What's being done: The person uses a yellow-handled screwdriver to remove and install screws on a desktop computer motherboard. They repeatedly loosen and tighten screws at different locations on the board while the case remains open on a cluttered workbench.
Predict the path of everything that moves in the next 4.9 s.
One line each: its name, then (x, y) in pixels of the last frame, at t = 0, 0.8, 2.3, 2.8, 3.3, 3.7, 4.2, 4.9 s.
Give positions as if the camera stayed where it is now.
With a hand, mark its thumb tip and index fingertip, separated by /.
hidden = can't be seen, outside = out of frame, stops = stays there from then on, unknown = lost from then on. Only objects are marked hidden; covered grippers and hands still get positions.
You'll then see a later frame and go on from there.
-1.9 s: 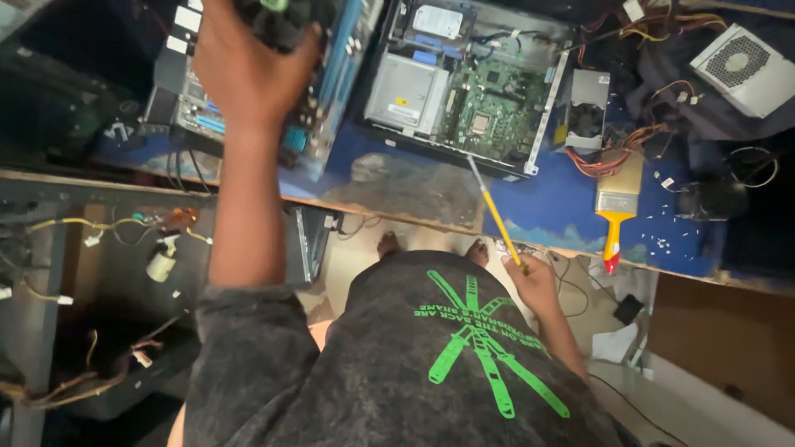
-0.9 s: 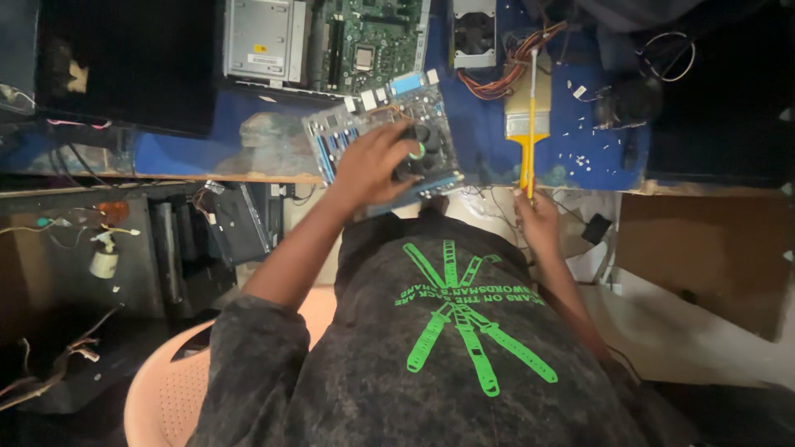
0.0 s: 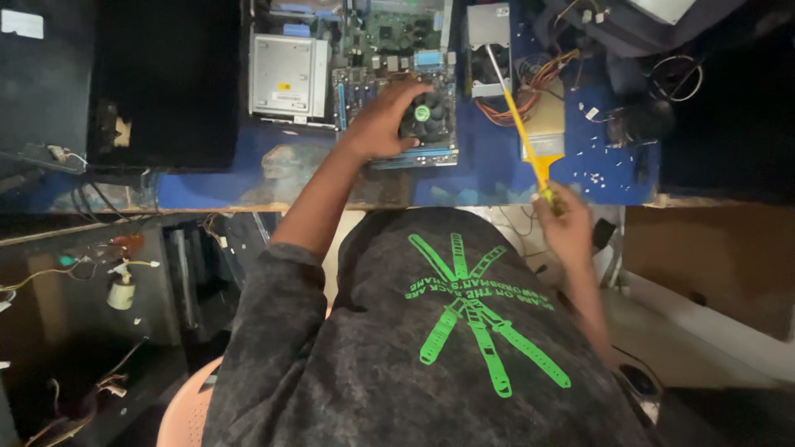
yellow-handled screwdriver: (524, 137) (639, 193) (546, 183) (545, 184) (538, 181) (534, 185) (537, 185) (510, 146)
left hand: (415, 145)/(429, 90) (374, 156)/(367, 138) (420, 132)/(414, 102) (407, 129)/(405, 108) (407, 127)/(408, 110) (409, 120)/(404, 108) (367, 158)/(365, 146) (395, 182)/(395, 172)
right hand: (535, 199)/(543, 183) (649, 212)/(722, 196) (547, 189)/(570, 167) (548, 190)/(566, 169) (539, 188)/(557, 165) (535, 191)/(550, 168) (543, 193)/(563, 173) (525, 151)/(561, 120)

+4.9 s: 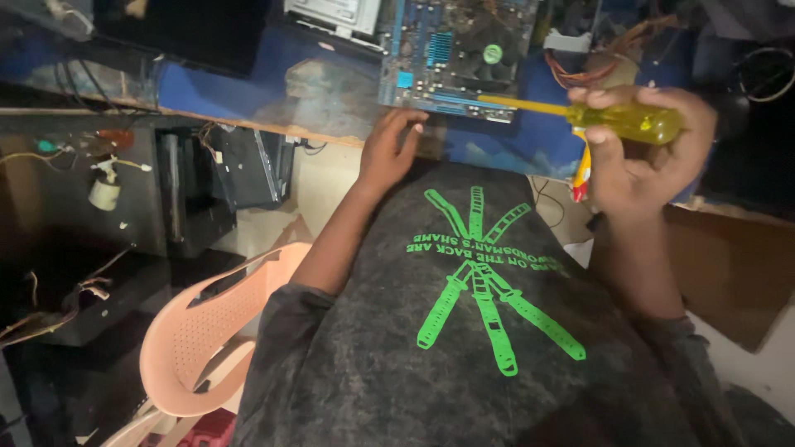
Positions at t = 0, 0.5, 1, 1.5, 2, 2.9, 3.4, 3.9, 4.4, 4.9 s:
yellow-handled screwdriver: (574, 114) (530, 73) (548, 60) (542, 74) (544, 83) (529, 85) (531, 88) (530, 88) (529, 89) (522, 84)
left hand: (419, 128)/(422, 117) (409, 106)/(412, 92) (410, 92)/(414, 81) (414, 99)/(419, 87) (416, 100)/(420, 90) (418, 99)/(423, 87) stops
right hand: (589, 124)/(642, 96) (535, 78)/(568, 33) (558, 65)/(601, 19) (562, 86)/(590, 32) (574, 102)/(599, 75) (607, 100)/(587, 120) (607, 101)/(592, 127) (606, 100)/(589, 126) (608, 103)/(590, 128) (587, 86)/(577, 119)

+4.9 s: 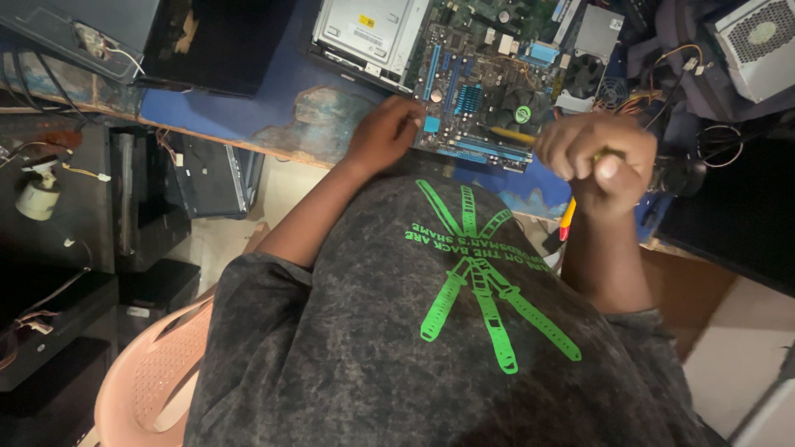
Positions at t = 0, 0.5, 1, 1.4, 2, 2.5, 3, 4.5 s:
yellow-handled screwdriver: (540, 142) (537, 128) (545, 132) (545, 110) (551, 103) (552, 97) (554, 108) (551, 120)
left hand: (415, 123)/(419, 112) (412, 129)/(416, 126) (448, 119)/(450, 92) (514, 127)/(517, 109) (523, 120)/(518, 102) (518, 115)/(524, 93) (522, 121)/(528, 102) (520, 131)/(533, 112)
right hand: (608, 158)/(584, 177) (633, 122)/(584, 136) (595, 174)/(564, 120) (631, 103)/(570, 82) (610, 119)/(613, 87) (607, 121)/(600, 78) (599, 128)/(617, 83) (644, 150)/(597, 98)

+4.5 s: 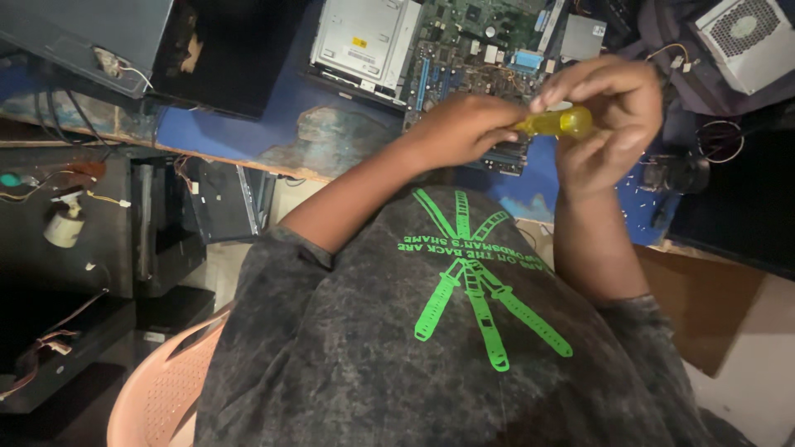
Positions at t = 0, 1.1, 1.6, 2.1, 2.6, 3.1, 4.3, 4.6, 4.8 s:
yellow-handled screwdriver: (544, 124) (293, 105) (289, 135) (292, 145) (357, 130) (507, 125) (568, 149) stops
left hand: (517, 139)/(528, 120) (376, 130)/(369, 100) (361, 155)/(353, 128) (350, 159)/(338, 134) (421, 151)/(417, 128) (485, 150)/(499, 136) (458, 139)/(460, 128) stops
right hand: (634, 141)/(584, 98) (486, 144)/(459, 138) (488, 187)/(488, 173) (492, 170)/(494, 164) (535, 145)/(534, 133) (516, 145)/(541, 105) (567, 159)/(586, 140) (563, 151)/(581, 133) (564, 151)/(581, 131)

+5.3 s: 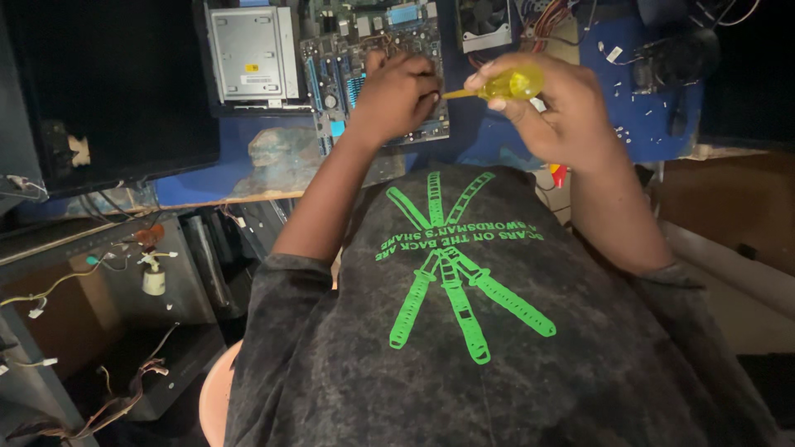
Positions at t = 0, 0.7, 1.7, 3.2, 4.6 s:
yellow-handled screwdriver: (494, 88) (443, 90) (440, 81) (452, 87) (439, 87)
left hand: (434, 98)/(437, 91) (422, 109)/(437, 74) (434, 106)/(440, 87) (424, 114)/(448, 88) (444, 111)/(446, 87)
right hand: (492, 96)/(487, 72) (447, 108)/(425, 74) (435, 102)/(420, 30) (429, 112)/(439, 68) (436, 105)/(432, 70)

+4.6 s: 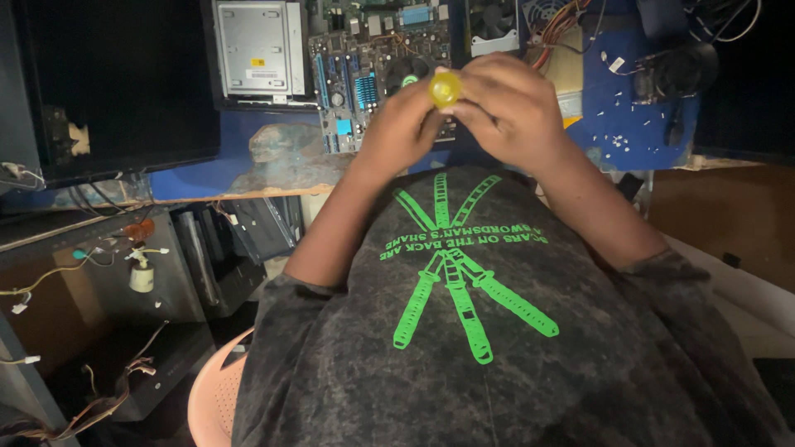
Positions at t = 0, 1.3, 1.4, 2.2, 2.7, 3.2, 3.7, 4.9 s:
yellow-handled screwdriver: (443, 89) (369, 180) (362, 189) (324, 184) (404, 89) (453, 83) (455, 82) (474, 52)
left hand: (446, 114)/(449, 90) (434, 166)/(417, 157) (425, 170)/(412, 165) (380, 176)/(367, 171) (433, 100)/(439, 78) (433, 108)/(435, 85) (436, 110)/(438, 90) (432, 130)/(436, 66)
right hand: (441, 108)/(440, 72) (468, 142)/(460, 137) (485, 129)/(483, 128) (505, 136)/(510, 120) (455, 115)/(481, 25) (428, 84)/(434, 35) (431, 81)/(432, 35) (490, 33)/(501, 77)

